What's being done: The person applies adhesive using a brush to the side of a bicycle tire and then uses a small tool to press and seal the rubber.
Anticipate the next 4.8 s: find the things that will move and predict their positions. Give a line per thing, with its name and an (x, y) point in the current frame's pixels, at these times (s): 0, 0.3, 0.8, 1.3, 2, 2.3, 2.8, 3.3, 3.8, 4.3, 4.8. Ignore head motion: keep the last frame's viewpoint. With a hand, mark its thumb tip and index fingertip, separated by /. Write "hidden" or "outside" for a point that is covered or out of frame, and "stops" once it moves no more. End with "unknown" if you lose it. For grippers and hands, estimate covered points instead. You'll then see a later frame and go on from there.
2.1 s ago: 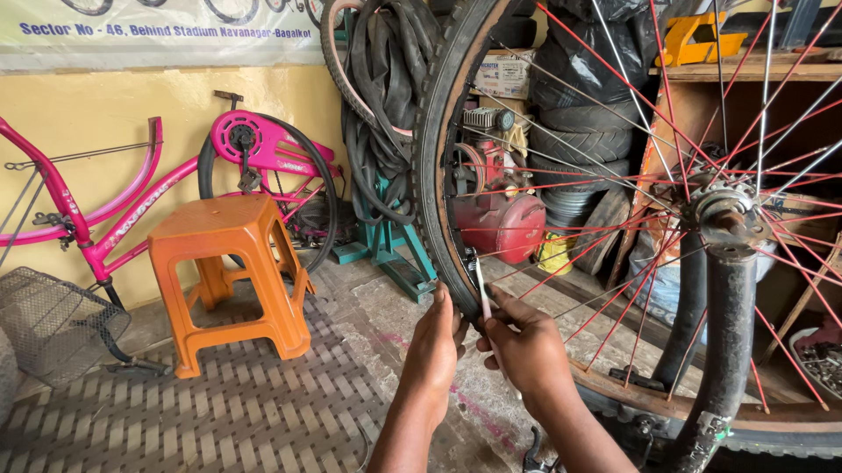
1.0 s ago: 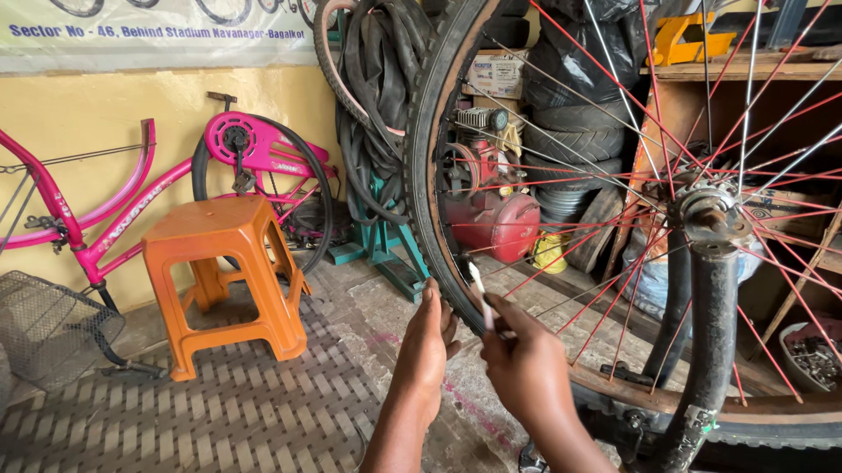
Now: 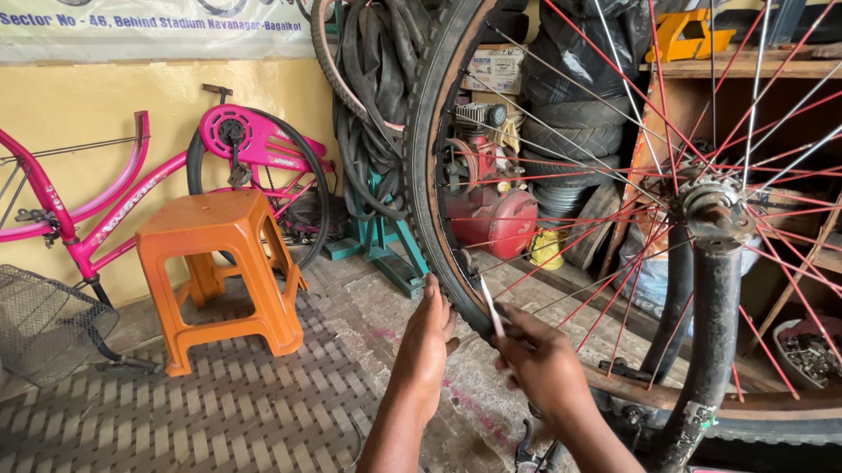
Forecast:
white toothbrush: (499, 328) (500, 331) (499, 325) (507, 335) (473, 334) (462, 327) (471, 332) (452, 305) (476, 303) (498, 334) (486, 310)
left hand: (429, 283)/(434, 283) (428, 282)/(434, 281) (428, 285)/(444, 282) (426, 286)/(435, 282) (426, 289)/(437, 285) (420, 283)/(452, 300) (418, 291)/(431, 284) (418, 298)/(458, 310) (417, 295)/(431, 294) (413, 297)/(423, 289) (424, 292)/(440, 297)
right hand: (498, 339)/(500, 310) (501, 349)/(505, 320) (507, 346)/(501, 309) (514, 350)/(504, 314) (478, 317)/(475, 301) (468, 313)/(460, 297) (471, 324)/(469, 302) (458, 292)/(455, 278) (475, 322)/(479, 277) (495, 358)/(501, 316) (484, 322)/(491, 293)

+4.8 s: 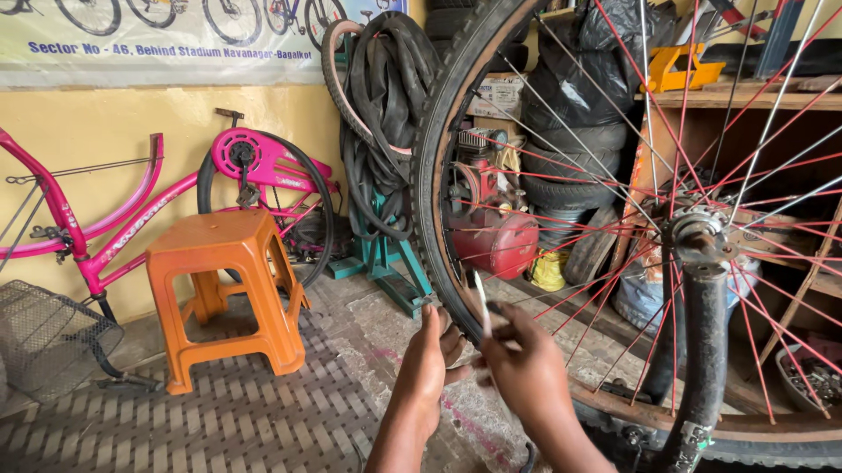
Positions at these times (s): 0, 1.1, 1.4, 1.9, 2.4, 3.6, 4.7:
white toothbrush: (487, 326) (475, 308) (493, 342) (498, 335) (492, 324) (487, 321) (474, 347)
left hand: (426, 307)/(442, 313) (434, 306)/(456, 329) (430, 304)/(437, 303) (429, 300)/(434, 298) (439, 305)/(451, 307) (436, 307)/(445, 306) (434, 310)/(459, 316)
right hand: (484, 337)/(492, 309) (477, 322)/(479, 289) (494, 361)/(493, 323) (497, 357)/(503, 321) (492, 335)/(490, 303) (496, 339)/(490, 305) (478, 332)/(472, 321)

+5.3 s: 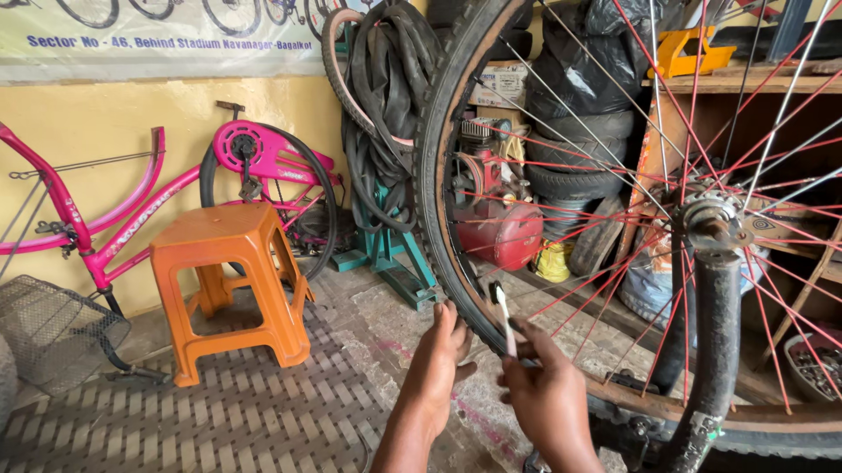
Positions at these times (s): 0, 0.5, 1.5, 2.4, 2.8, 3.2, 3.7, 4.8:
white toothbrush: (510, 340) (490, 324) (495, 325) (512, 362) (514, 344) (502, 324) (516, 345) (512, 351)
left hand: (438, 303)/(449, 303) (447, 305)/(470, 312) (438, 304)/(443, 296) (436, 301)/(438, 293) (437, 298)/(440, 294) (434, 295)/(440, 294) (439, 299)/(438, 284) (428, 296)/(439, 297)
right hand: (504, 354)/(513, 320) (488, 331)/(483, 309) (497, 346)/(494, 315) (515, 359)/(508, 331) (513, 364)/(510, 326) (504, 338)/(504, 306) (526, 362)/(516, 330) (515, 370)/(512, 334)

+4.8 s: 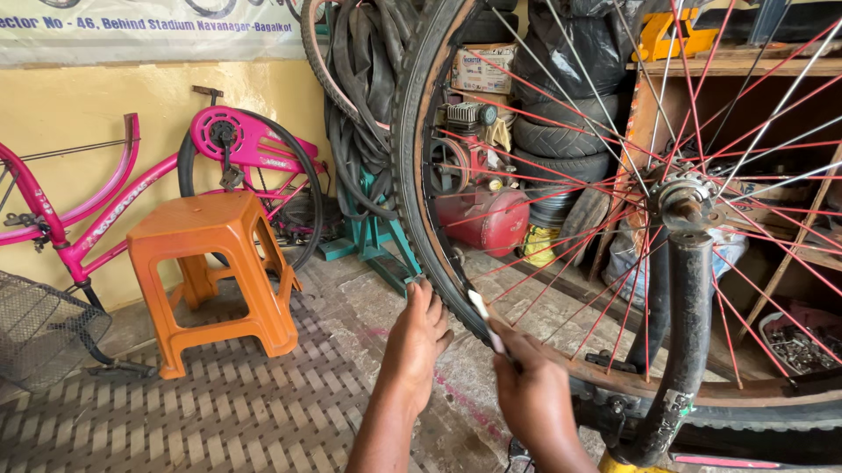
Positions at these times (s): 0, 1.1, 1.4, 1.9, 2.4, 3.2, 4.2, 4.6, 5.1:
white toothbrush: (495, 336) (488, 320) (491, 320) (487, 313) (492, 322) (484, 317) (486, 320) (494, 317) (384, 338)
bicycle wheel with red spokes: (683, 197) (680, 199) (680, 195) (690, 199) (685, 200) (692, 202) (685, 202) (669, 211) (641, 202)
left hand: (410, 284)/(422, 285) (418, 284)/(424, 282) (426, 286)/(431, 289) (421, 285)/(427, 279) (422, 287)/(427, 283) (434, 291)/(461, 296) (425, 292)/(434, 285) (400, 286)/(405, 273) outside/(348, 437)
right hand: (498, 355)/(495, 320) (499, 337)/(487, 306) (497, 337)/(492, 306) (494, 333)/(487, 298) (492, 338)/(494, 306) (487, 336)/(488, 302) (489, 341)/(488, 304) (497, 344)/(500, 303) (405, 363)/(404, 314)

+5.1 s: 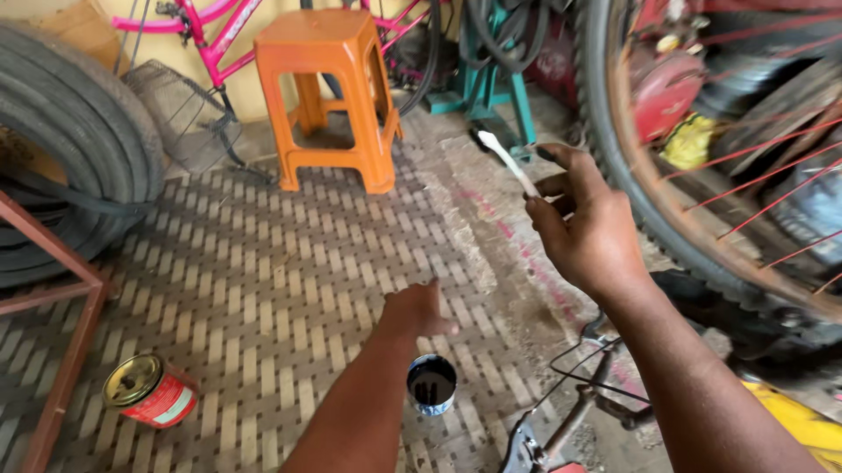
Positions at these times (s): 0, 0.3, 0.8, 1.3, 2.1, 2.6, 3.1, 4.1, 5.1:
white toothbrush: (517, 172) (479, 188) (532, 177) (559, 184) (541, 220) (539, 223) (544, 224) (559, 199) (571, 204)
small open tin of black liquid: (432, 384) (432, 384) (455, 366) (502, 212) (561, 187) (565, 182) (565, 179) (530, 164) (503, 164)
left hand: (452, 334)/(433, 276) (445, 407)/(444, 332) (451, 401)/(442, 334) (482, 263)/(466, 156) (486, 247)/(533, 129) (488, 247)/(538, 125) (478, 228)/(539, 122) (485, 228)/(477, 104) (474, 226)/(451, 101)
right hand: (534, 206)/(548, 149) (498, 215)/(500, 168) (550, 209)/(556, 162) (580, 212)/(580, 181) (574, 236)/(557, 219) (572, 234)/(553, 219) (571, 235)/(553, 220) (587, 222)/(576, 196) (596, 221)/(583, 200)

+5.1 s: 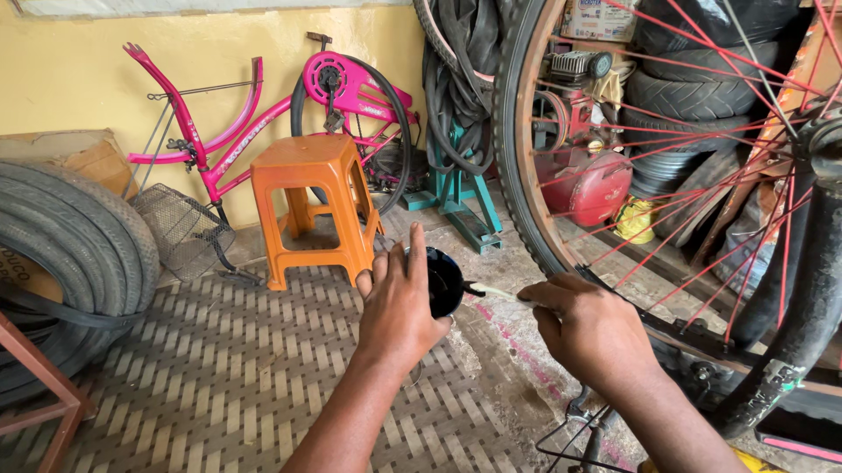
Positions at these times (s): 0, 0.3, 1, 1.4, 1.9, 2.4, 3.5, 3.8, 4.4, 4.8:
white toothbrush: (516, 300) (523, 279) (534, 251) (573, 226) (661, 223) (679, 221) (655, 257) (658, 265) (651, 267) (613, 283)
bicycle wheel with red spokes: (822, 147) (822, 147) (822, 147) (822, 147) outside outside outside outside outside outside
small open tin of black liquid: (438, 284) (424, 343) (433, 472) outside outside outside hidden hidden hidden hidden
left hand: (441, 324)/(409, 225) (435, 370)/(402, 291) (454, 465)/(431, 433) (544, 361)/(536, 361) (522, 215)/(515, 227) (520, 208)/(507, 219) (545, 249)/(543, 279) (538, 247)/(536, 244) (531, 242)/(514, 233) (534, 246)/(524, 235)
right hand: (538, 313)/(526, 295) (546, 298)/(546, 273) (557, 275)/(560, 249) (598, 252)/(606, 223) (691, 253)/(697, 228) (708, 251)/(716, 221) (675, 290)/(680, 269) (677, 302)/(684, 291) (668, 303)/(673, 295) (631, 320)/(625, 290)

